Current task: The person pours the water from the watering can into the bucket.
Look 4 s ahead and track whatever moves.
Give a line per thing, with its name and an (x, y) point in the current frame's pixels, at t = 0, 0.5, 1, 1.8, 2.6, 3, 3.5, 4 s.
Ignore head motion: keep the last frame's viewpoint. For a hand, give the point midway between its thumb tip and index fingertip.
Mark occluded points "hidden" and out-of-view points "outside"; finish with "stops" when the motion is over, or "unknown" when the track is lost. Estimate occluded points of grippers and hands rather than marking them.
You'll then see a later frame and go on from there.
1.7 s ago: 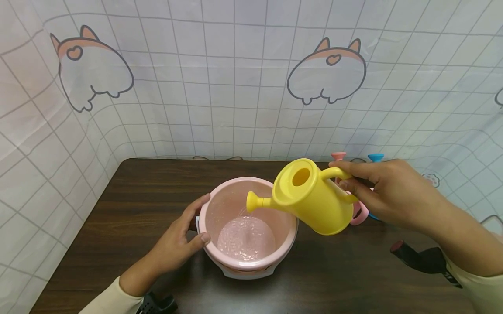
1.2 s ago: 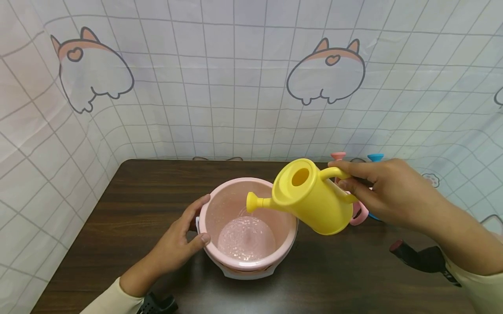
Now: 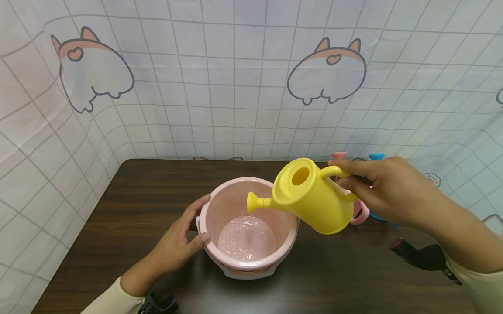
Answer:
right hand: (333, 177) (333, 177) (331, 178) (330, 177) (328, 175) (327, 174) (326, 175) (322, 174)

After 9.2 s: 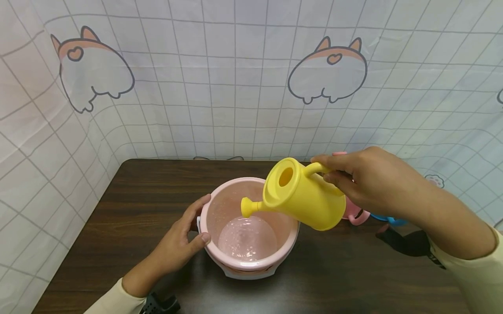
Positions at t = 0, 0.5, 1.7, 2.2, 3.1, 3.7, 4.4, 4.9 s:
yellow watering can: (303, 195) (303, 196) (301, 197) (299, 197) (293, 199) (291, 201) (289, 203) (286, 204)
right hand: (313, 173) (313, 174) (306, 174) (301, 171) (293, 177) (286, 176) (282, 178) (279, 179)

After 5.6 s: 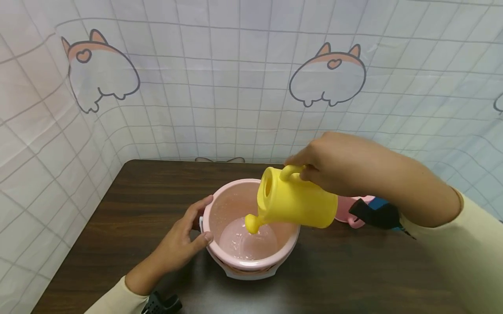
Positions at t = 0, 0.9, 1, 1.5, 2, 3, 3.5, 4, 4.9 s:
yellow watering can: (296, 200) (315, 199) (318, 201) (321, 197) (319, 186) (309, 191) stops
right hand: (291, 174) (344, 183) (349, 187) (353, 196) (344, 193) (326, 197) (319, 208) (328, 206) (359, 209)

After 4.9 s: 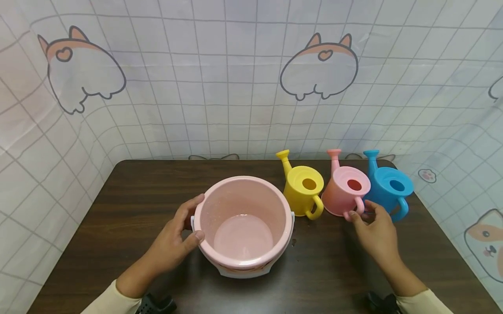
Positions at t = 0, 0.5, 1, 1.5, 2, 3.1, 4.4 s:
pink watering can: (346, 190) (345, 190) (347, 190) (357, 185) (364, 178) (343, 183) (305, 208)
right hand: (354, 204) (348, 212) (354, 208) (365, 203) (378, 197) (368, 198) (349, 205)

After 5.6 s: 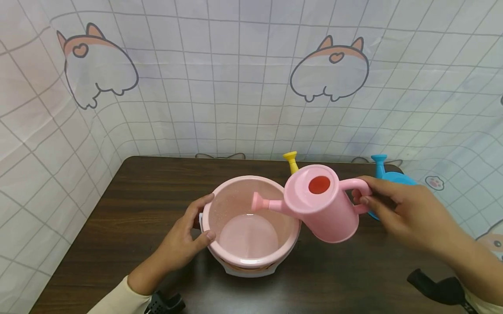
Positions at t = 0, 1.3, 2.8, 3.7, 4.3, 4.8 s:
right hand: (350, 197) (345, 190) stops

